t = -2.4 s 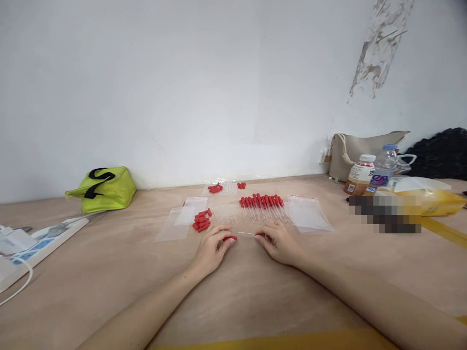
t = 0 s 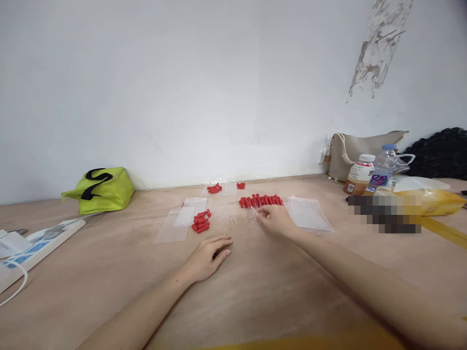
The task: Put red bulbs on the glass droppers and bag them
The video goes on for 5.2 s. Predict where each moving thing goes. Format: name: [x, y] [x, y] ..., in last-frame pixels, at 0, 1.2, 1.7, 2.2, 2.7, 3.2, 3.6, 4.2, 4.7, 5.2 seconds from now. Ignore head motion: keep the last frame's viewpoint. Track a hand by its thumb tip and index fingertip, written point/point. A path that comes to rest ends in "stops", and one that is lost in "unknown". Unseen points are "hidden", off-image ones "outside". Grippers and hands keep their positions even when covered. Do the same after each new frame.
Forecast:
clear glass dropper tube: hidden hidden hidden [257, 228] [252, 237] [251, 235] [248, 234] [247, 240] [244, 245] [244, 243]
left hand: [228, 252]/[235, 244] [228, 251]/[235, 241] [208, 218]/[206, 221] [210, 210]/[206, 212] [221, 243]/[223, 243] [235, 239]/[236, 241] [234, 239]/[238, 238] [237, 245]/[238, 246] [238, 247]/[239, 249] [228, 242]/[232, 234]
right hand: [259, 215]/[257, 215] [235, 214]/[237, 215] [240, 213]/[244, 215] [265, 232]/[268, 236] [263, 238]/[265, 240] [254, 235]/[257, 236] [251, 234]/[254, 236] [251, 238]/[253, 241] [247, 240]/[252, 250] [248, 241]/[250, 246]

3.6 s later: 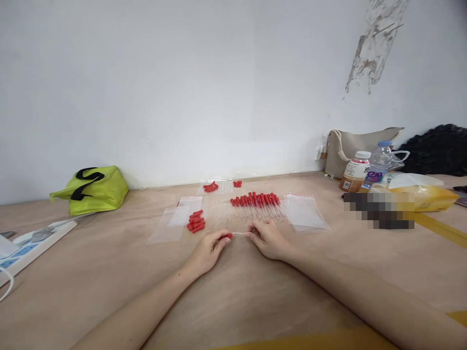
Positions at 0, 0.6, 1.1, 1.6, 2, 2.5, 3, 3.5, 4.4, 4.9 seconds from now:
red rubber bulb: [227, 236] [228, 242] [228, 246] [224, 239] [245, 193] hidden hidden hidden hidden hidden
clear glass dropper tube: [243, 233] [242, 239] [239, 244] [239, 242] [249, 201] hidden hidden hidden hidden hidden
red rubber bulb: hidden hidden hidden hidden hidden hidden hidden [190, 208] [221, 237] [224, 237]
clear glass dropper tube: hidden hidden hidden hidden hidden hidden hidden [234, 216] [243, 233] [239, 238]
left hand: [229, 238]/[233, 237] [232, 244]/[233, 246] [233, 247]/[235, 248] [223, 242]/[227, 233] [225, 246]/[228, 248] [225, 246]/[228, 248] [215, 231]/[217, 232] [197, 209]/[191, 212] [223, 238]/[226, 238] [225, 240]/[227, 242]
right hand: [247, 233]/[249, 235] [247, 237]/[248, 240] [242, 239]/[247, 249] [243, 241]/[245, 245] [250, 200]/[251, 208] [238, 206]/[241, 210] [226, 212]/[230, 210] [237, 217]/[241, 221] [249, 236]/[248, 239] [246, 240]/[243, 242]

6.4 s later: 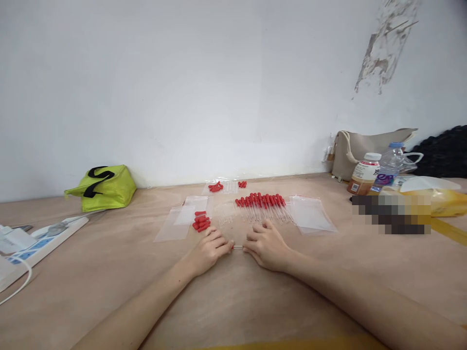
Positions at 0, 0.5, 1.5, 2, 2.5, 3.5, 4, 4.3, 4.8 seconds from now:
red rubber bulb: [231, 247] [250, 199] hidden hidden hidden hidden hidden hidden hidden
clear glass dropper tube: [240, 247] [252, 207] hidden hidden hidden hidden hidden hidden hidden
red rubber bulb: [200, 213] [200, 213] [200, 213] [197, 206] [203, 202] [227, 238] [225, 235] [227, 237] [231, 244]
clear glass dropper tube: hidden hidden hidden [248, 230] [251, 231] [243, 239] [242, 237] [242, 238] [245, 243]
left hand: [230, 249]/[236, 251] [226, 246]/[231, 245] [226, 247]/[231, 245] [200, 210]/[200, 209] [209, 202]/[212, 200] [232, 238]/[234, 238] [229, 239]/[231, 237] [232, 241]/[233, 240] [234, 246]/[238, 249]
right hand: [246, 250]/[250, 253] [249, 203]/[249, 202] [237, 210]/[237, 211] [251, 235]/[256, 237] [257, 231]/[260, 235] [251, 241]/[245, 242] stops

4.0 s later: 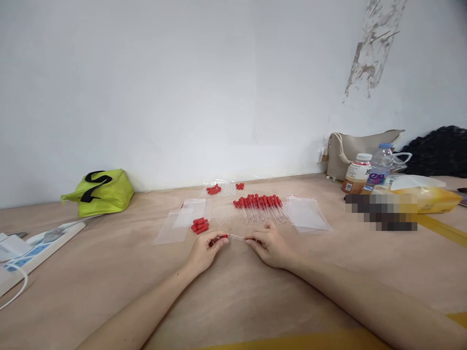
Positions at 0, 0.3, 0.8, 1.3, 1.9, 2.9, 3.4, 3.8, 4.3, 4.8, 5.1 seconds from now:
red rubber bulb: [223, 236] [225, 238] [229, 245] [228, 248] [229, 240] hidden hidden hidden hidden hidden hidden
clear glass dropper tube: [240, 237] [240, 239] [243, 243] [240, 246] [241, 248] hidden hidden hidden hidden hidden hidden
red rubber bulb: hidden hidden hidden hidden hidden hidden hidden [195, 220] [218, 226] [230, 243] [230, 239]
clear glass dropper tube: hidden hidden hidden hidden hidden hidden hidden [229, 210] [254, 225] [248, 237] [246, 238]
left hand: [228, 240]/[229, 238] [230, 242]/[231, 241] [232, 247]/[236, 249] [233, 248]/[234, 252] [224, 244]/[229, 236] [225, 245]/[227, 248] [207, 223]/[207, 227] [201, 219]/[198, 222] [213, 226]/[214, 229] [232, 246]/[234, 247] [230, 242]/[232, 243]
right hand: [250, 241]/[244, 242] [249, 241]/[243, 242] [249, 241]/[244, 244] [247, 243]/[248, 250] [244, 247]/[251, 257] [238, 208]/[244, 211] [229, 215]/[231, 214] [230, 211]/[233, 214] [261, 231]/[262, 233] [256, 239]/[253, 240] [255, 241]/[251, 242]

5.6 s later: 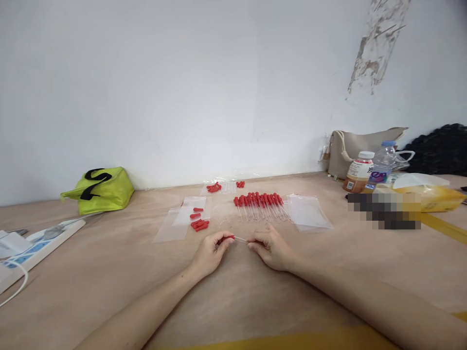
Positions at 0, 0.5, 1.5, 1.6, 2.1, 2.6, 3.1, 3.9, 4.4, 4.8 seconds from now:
red rubber bulb: [229, 237] [233, 246] [251, 202] [251, 198] [250, 200] hidden hidden hidden hidden hidden
clear glass dropper tube: [244, 240] [247, 245] [259, 212] [258, 206] hidden hidden hidden hidden hidden hidden
red rubber bulb: [198, 209] [198, 209] [198, 209] [198, 209] [198, 209] [198, 209] [199, 208] [224, 236] [225, 236] [225, 240]
clear glass dropper tube: hidden hidden hidden hidden hidden hidden [223, 216] [248, 229] [240, 236] [240, 240]
left hand: [232, 239]/[235, 241] [237, 248]/[239, 253] [229, 245]/[231, 241] [229, 245]/[232, 243] [229, 245]/[233, 243] [212, 222]/[211, 225] [200, 210]/[199, 210] [225, 237]/[228, 237] [229, 240]/[230, 240] [229, 242]/[231, 244]
right hand: [251, 244]/[247, 247] [255, 244]/[252, 249] [260, 215]/[262, 222] [258, 206]/[260, 214] [248, 205]/[252, 212] [235, 210]/[237, 209] [227, 215]/[229, 209] [254, 232]/[251, 234] [248, 239]/[243, 240] [246, 244]/[240, 242]

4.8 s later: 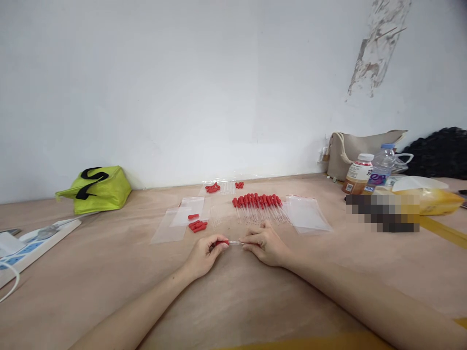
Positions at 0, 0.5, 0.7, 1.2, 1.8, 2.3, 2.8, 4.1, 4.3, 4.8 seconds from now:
red rubber bulb: [224, 242] [227, 250] [227, 250] [225, 247] [238, 200] [237, 201] hidden hidden hidden hidden
clear glass dropper tube: [239, 242] [241, 247] [240, 248] [235, 249] [240, 210] [238, 210] hidden hidden hidden hidden
red rubber bulb: [193, 217] [193, 217] [193, 217] [193, 217] [193, 217] [193, 217] hidden [191, 215] [198, 208] [222, 241]
clear glass dropper tube: hidden hidden hidden hidden hidden hidden [215, 218] [243, 208] [252, 218] [243, 234]
clear plastic zip bags: [177, 220] [177, 220] [177, 220] [177, 220] [177, 220] [177, 220] [181, 215] [192, 212] [191, 216] [191, 216]
left hand: [228, 244]/[230, 246] [232, 251]/[234, 253] [232, 252]/[233, 255] [225, 249]/[233, 246] [223, 247]/[214, 255] [211, 232]/[209, 235] [207, 220]/[207, 213] [203, 215]/[199, 219] [208, 211]/[208, 214] [231, 244]/[229, 244]
right hand: [245, 246]/[239, 244] [247, 247]/[249, 250] [245, 248]/[248, 254] [241, 251]/[243, 261] [242, 208]/[242, 205] [237, 208]/[238, 209] [217, 212]/[221, 212] [253, 215]/[249, 217] [261, 222]/[260, 227] [257, 238]/[254, 242]

